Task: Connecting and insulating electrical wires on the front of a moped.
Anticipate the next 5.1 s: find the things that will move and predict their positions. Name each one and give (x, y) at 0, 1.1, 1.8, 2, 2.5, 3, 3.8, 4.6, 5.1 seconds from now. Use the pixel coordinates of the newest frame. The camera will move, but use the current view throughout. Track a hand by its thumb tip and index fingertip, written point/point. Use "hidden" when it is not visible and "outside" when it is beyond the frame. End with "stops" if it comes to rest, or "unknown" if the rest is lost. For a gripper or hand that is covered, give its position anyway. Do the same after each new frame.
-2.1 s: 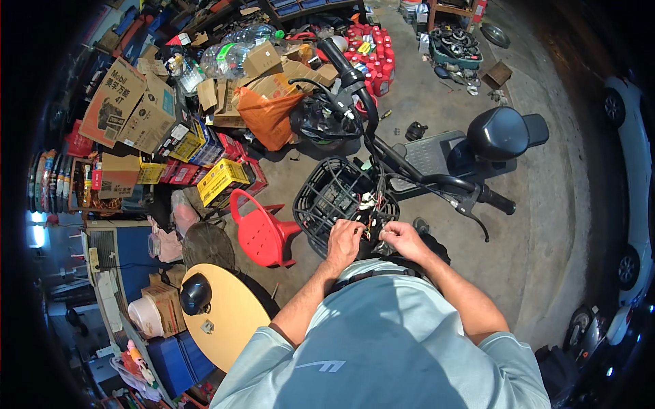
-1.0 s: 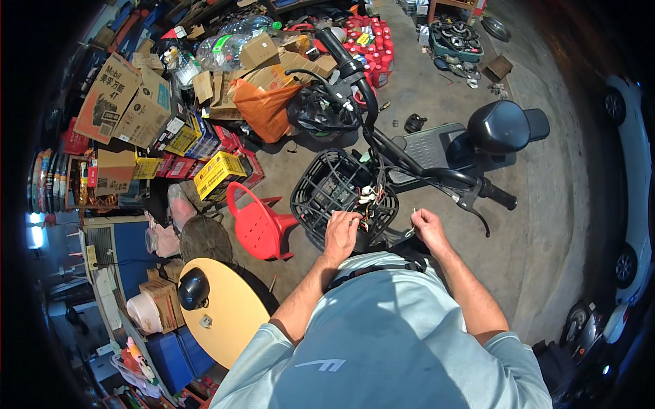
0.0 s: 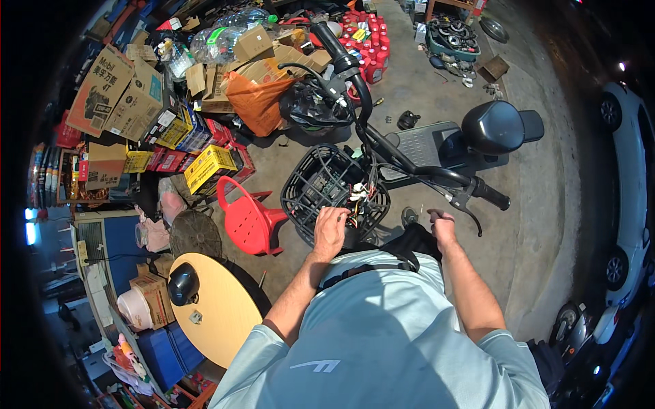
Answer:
short thin white tie wire: (423, 211) (460, 178) (415, 149) (415, 149) hidden hidden hidden hidden hidden
left hand: (346, 216)/(347, 212) (341, 219)/(341, 215) (345, 216)/(347, 213) (348, 215)/(349, 212) (353, 217)/(353, 212) (359, 217)/(354, 206) (364, 206)/(363, 203) (370, 212)/(368, 206) (361, 219)/(359, 208)
right hand: (431, 214)/(427, 211) (464, 187)/(462, 188) (472, 222)/(471, 226) (477, 246)/(476, 254) (397, 209)/(398, 214) (376, 206)/(372, 209) (375, 208)/(369, 207) (373, 199)/(376, 203) (373, 202)/(371, 204)

